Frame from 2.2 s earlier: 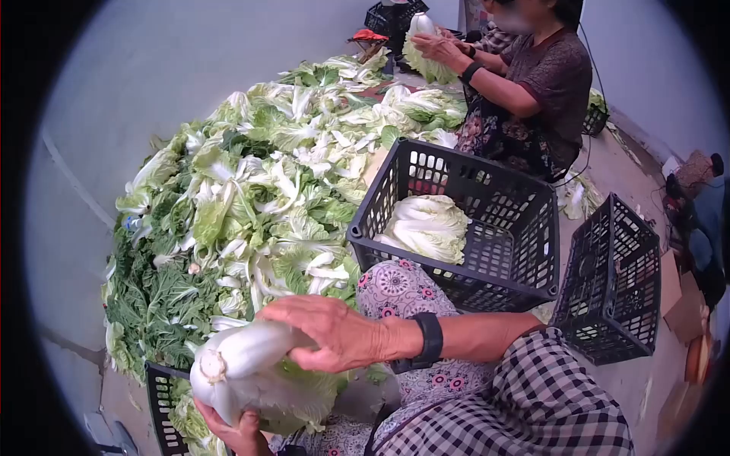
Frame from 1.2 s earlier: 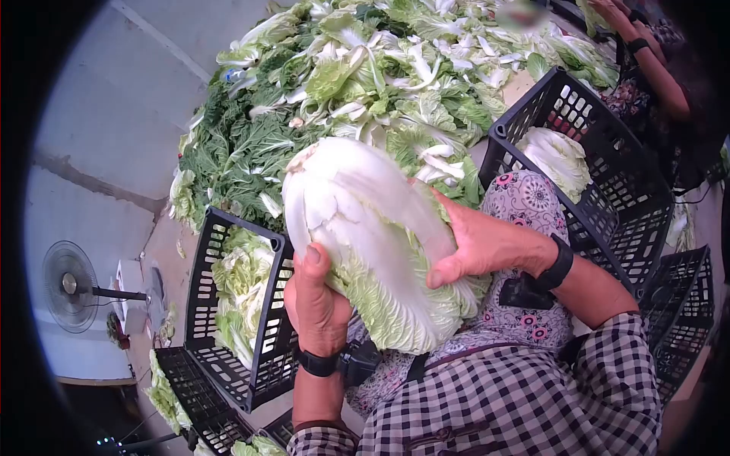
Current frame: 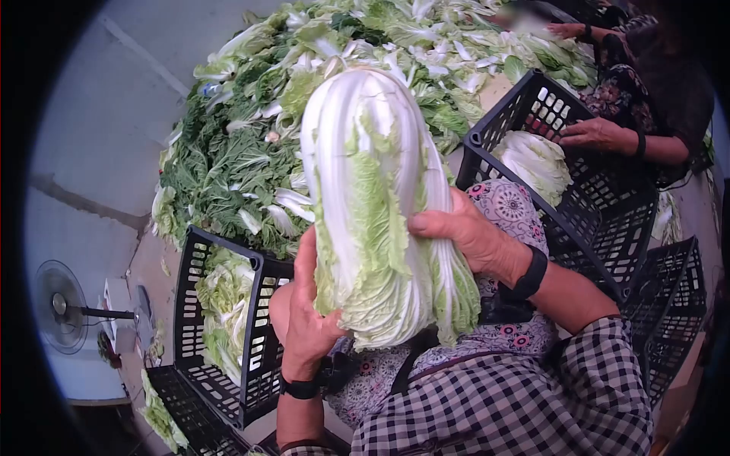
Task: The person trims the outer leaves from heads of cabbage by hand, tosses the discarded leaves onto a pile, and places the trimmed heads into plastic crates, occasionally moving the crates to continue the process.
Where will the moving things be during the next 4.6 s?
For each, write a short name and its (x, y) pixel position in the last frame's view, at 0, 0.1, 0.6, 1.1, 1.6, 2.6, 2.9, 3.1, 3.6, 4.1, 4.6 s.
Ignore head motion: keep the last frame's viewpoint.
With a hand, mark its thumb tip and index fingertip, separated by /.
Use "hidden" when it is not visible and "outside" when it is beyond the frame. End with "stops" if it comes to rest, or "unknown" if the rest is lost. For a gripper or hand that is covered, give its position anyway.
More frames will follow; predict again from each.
large napa cabbage: (376, 211) (383, 212) (453, 189) (338, 202) (321, 271) (387, 280) (385, 288) (369, 273) (358, 257) (324, 253) (326, 313)
cabbage leaf with white stalk: hidden hidden hidden hidden hidden hidden hidden hidden hidden (360, 251) (390, 311)
left hand: (367, 306)/(311, 235) (359, 302)/(320, 234) (321, 295)/(321, 260) (345, 345)/(282, 231) (271, 286)/(299, 268) (356, 323)/(332, 241) (328, 299)/(310, 255) (332, 295)/(308, 244) (346, 276)/(298, 233) (326, 289)/(268, 228) (323, 359)/(287, 273)
right hand: (413, 224)/(391, 194) (417, 210)/(394, 186) (482, 168)/(440, 159) (381, 302)/(377, 210) (389, 296)/(373, 245) (415, 309)/(371, 201) (400, 299)/(372, 210) (397, 265)/(386, 208) (397, 254)/(393, 198) (410, 255)/(390, 215) (426, 309)/(387, 315)

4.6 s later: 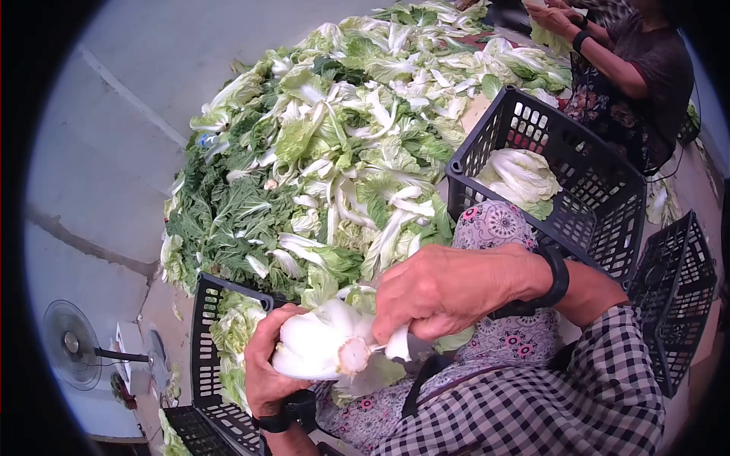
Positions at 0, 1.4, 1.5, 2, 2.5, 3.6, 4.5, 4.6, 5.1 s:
large napa cabbage: (331, 342) (553, 155) (593, 133) (535, 178) (519, 174) (519, 174) hidden hidden hidden
cabbage leaf with white stalk: (399, 340) (421, 185) (422, 175) stops
left hand: (332, 382)/(294, 309) (282, 321)/(283, 282) (273, 314)/(276, 286) (286, 317)/(287, 300) (270, 327)/(269, 315) (241, 375)/(234, 368) (256, 343)/(256, 339) (272, 347)/(268, 343) (214, 350)/(207, 346)
right hand: (416, 329)/(381, 337) (592, 143)/(583, 92) (615, 128)/(614, 97) (539, 187)/(539, 146) (537, 180)/(536, 163) (510, 215)/(511, 193) (516, 203)/(512, 199) (517, 202)/(512, 200) (506, 214)/(505, 205)

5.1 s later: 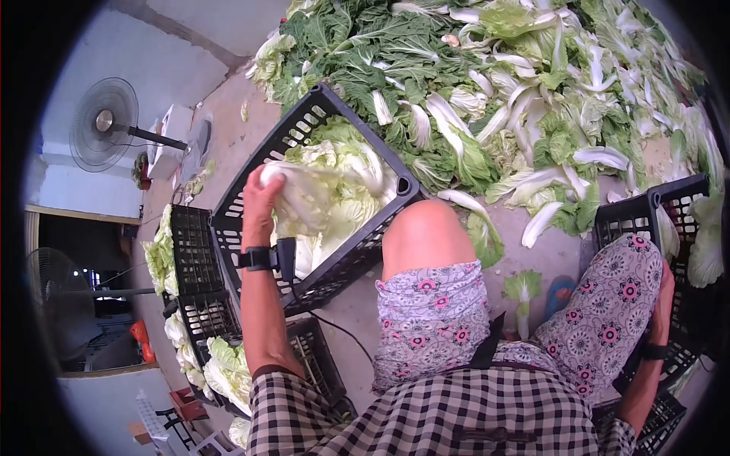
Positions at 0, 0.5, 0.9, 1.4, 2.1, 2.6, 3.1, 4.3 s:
small pale napa cabbage: (299, 194) (343, 156) (638, 229) (699, 257) (665, 237) stops
white napa cabbage: (336, 228) (336, 228) (336, 228) (336, 228) (336, 228) (336, 228) (336, 228) (286, 130)
left hand: (282, 176)/(272, 166) (278, 134)/(267, 104) (538, 200)/(519, 111) (608, 309)/(592, 214) (472, 246)/(464, 212) (360, 191)/(359, 176) (341, 221)/(331, 198) (231, 160)/(263, 140)
right hand: (648, 269)/(651, 260) (650, 267)/(659, 252) (680, 281)/(689, 244) (705, 302)/(727, 244) (691, 261)/(705, 245) (649, 283)/(653, 261) (650, 276)/(652, 263) (655, 277)/(666, 254)

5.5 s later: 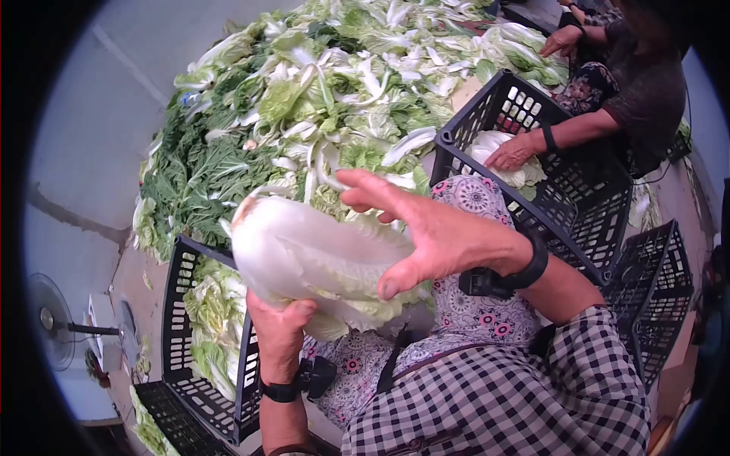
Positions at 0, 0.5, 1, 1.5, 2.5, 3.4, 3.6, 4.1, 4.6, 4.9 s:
white napa cabbage: (325, 262) (485, 118) (547, 140) (500, 149) stops
slender napa cabbage: hidden hidden hidden hidden (238, 297) (176, 278) (197, 259) (396, 180) (563, 129) (502, 156)
left hand: (317, 304)/(291, 252) (251, 269)/(237, 243) (240, 313)/(246, 315) (240, 313)/(246, 315) (246, 293)/(251, 278) (127, 300)/(130, 284) (135, 275)/(138, 248) (266, 256)/(237, 201) (243, 313)/(252, 321) (243, 315)/(251, 319)
right hand: (381, 304)/(348, 172) (509, 148)/(515, 75) (547, 150)/(563, 105) (503, 165)/(497, 139) (485, 179)/(481, 168) (480, 172)/(480, 158) (475, 154)/(475, 125) (447, 216)/(428, 121) (562, 137)/(586, 100) (526, 177)/(529, 146)

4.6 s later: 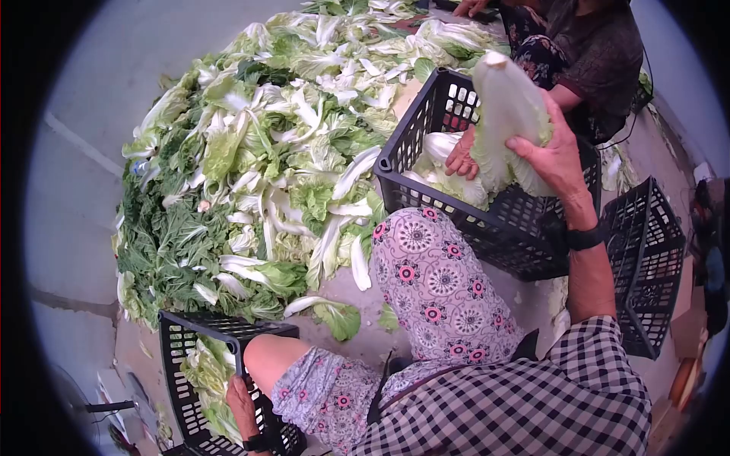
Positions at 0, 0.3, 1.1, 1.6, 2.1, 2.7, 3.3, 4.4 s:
slender napa cabbage: (510, 125) (452, 164) stops
green-tipped napa cabbage: hidden hidden hidden hidden (218, 377) (205, 361) (195, 327) (562, 159)
left hand: (235, 377)/(246, 381) (235, 379)/(245, 380) (232, 381)/(236, 377) (244, 368)/(231, 348) (253, 373)/(255, 370) (171, 373)/(165, 370) (162, 368)/(128, 329) (231, 367)/(248, 374)
right hand: (507, 141)/(530, 89) (478, 187)/(476, 150) (439, 213)/(435, 192) (439, 209)/(442, 195) (436, 208)/(446, 194) (438, 209)/(447, 195) (419, 211)/(413, 155) (572, 156)/(572, 128)

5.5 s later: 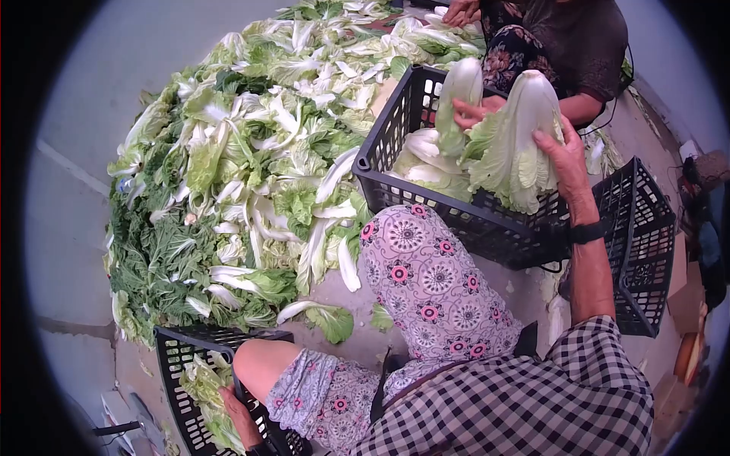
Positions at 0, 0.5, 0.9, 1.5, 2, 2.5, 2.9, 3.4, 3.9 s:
green-tipped napa cabbage: (519, 142) (435, 156) stops
ruffled napa cabbage: hidden hidden hidden (206, 389) (206, 384) (205, 379) (159, 363) (275, 311) (247, 301)
left hand: (220, 389)/(243, 384) (223, 388)/(238, 384) (222, 385)/(240, 381) (224, 421)/(221, 422) (228, 399)/(224, 406) (213, 405)/(214, 397) (176, 413)/(172, 396) (240, 351)/(241, 320) (244, 328)/(221, 299)
right hand: (533, 134)/(538, 111) (464, 133)/(470, 113) (407, 204)/(400, 177) (424, 186)/(420, 171) (435, 188)/(427, 165) (421, 190)/(416, 176) (409, 196)/(409, 175) (310, 325)/(239, 304) (295, 336)/(258, 296)

